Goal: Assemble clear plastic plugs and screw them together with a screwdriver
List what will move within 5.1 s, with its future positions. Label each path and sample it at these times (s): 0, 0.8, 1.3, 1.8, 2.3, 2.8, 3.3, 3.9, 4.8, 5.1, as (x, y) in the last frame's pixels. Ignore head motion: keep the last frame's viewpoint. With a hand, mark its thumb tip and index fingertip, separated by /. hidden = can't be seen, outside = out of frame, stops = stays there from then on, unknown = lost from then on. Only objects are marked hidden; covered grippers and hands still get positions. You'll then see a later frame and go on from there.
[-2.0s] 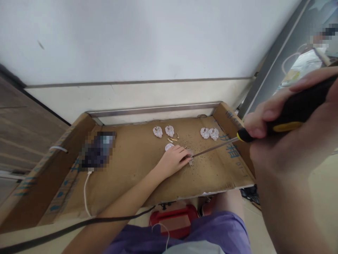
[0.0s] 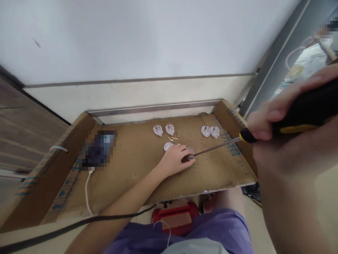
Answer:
black and yellow screwdriver: (285, 120) (288, 119) (290, 124) (292, 131) (287, 129) (285, 131) (285, 106) (245, 98) (254, 98) (257, 95)

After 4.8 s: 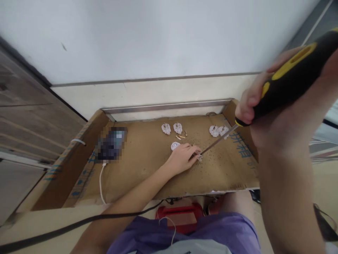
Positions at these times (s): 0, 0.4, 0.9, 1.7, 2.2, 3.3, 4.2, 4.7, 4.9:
black and yellow screwdriver: (272, 94) (276, 91) (307, 110) (308, 111) hidden (306, 135) (283, 95) (262, 90) (267, 85)

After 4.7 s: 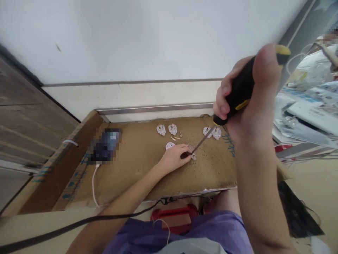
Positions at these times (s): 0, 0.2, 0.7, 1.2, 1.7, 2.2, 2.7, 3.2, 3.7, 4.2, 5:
black and yellow screwdriver: (238, 95) (242, 91) (243, 89) (238, 90) (254, 100) (239, 98) (251, 110) (250, 110) (251, 110) (250, 104) (254, 106)
right hand: (268, 38)/(237, 83) (268, 43)/(241, 80) (264, 50)/(243, 69) (302, 39)/(230, 76) (331, 46)/(236, 91) (309, 45)/(227, 90) (279, 69)/(249, 104) (272, 74)/(248, 108) (294, 67)/(246, 103) (275, 69)/(243, 105) (284, 70)/(250, 110)

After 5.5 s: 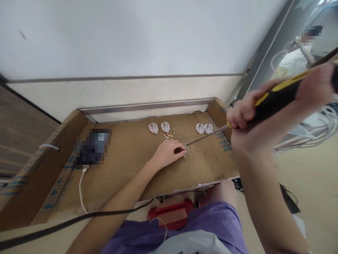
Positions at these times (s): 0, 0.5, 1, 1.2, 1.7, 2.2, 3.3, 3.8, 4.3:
black and yellow screwdriver: (264, 105) (259, 107) (256, 108) (256, 107) (240, 90) (223, 97) (263, 113) (252, 115) (255, 123)
clear plastic plug: (185, 150) (185, 150) (186, 151) (186, 151) (186, 151) (186, 150) (194, 144) (187, 146) (184, 146)
left hand: (186, 151)/(185, 153) (186, 150)/(186, 149) (186, 150)/(186, 149) (186, 150)/(187, 150) (186, 150)/(188, 150) (186, 150)/(187, 151) (114, 139)/(103, 132) (187, 151)/(188, 151) (183, 149)/(181, 150)

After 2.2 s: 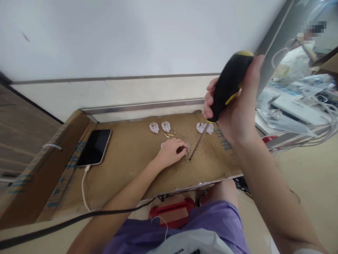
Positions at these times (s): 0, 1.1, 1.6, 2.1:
black and yellow screwdriver: (223, 95) (262, 111) (251, 113) (255, 121)
clear plastic plug: (186, 149) (193, 142) (187, 145) (184, 145)
left hand: (186, 149)/(188, 150) (115, 138)/(104, 131) (187, 150)/(188, 150) (183, 148)/(182, 149)
right hand: (276, 44)/(219, 88) (333, 76)/(259, 107) (302, 82)/(247, 105) (297, 93)/(252, 107)

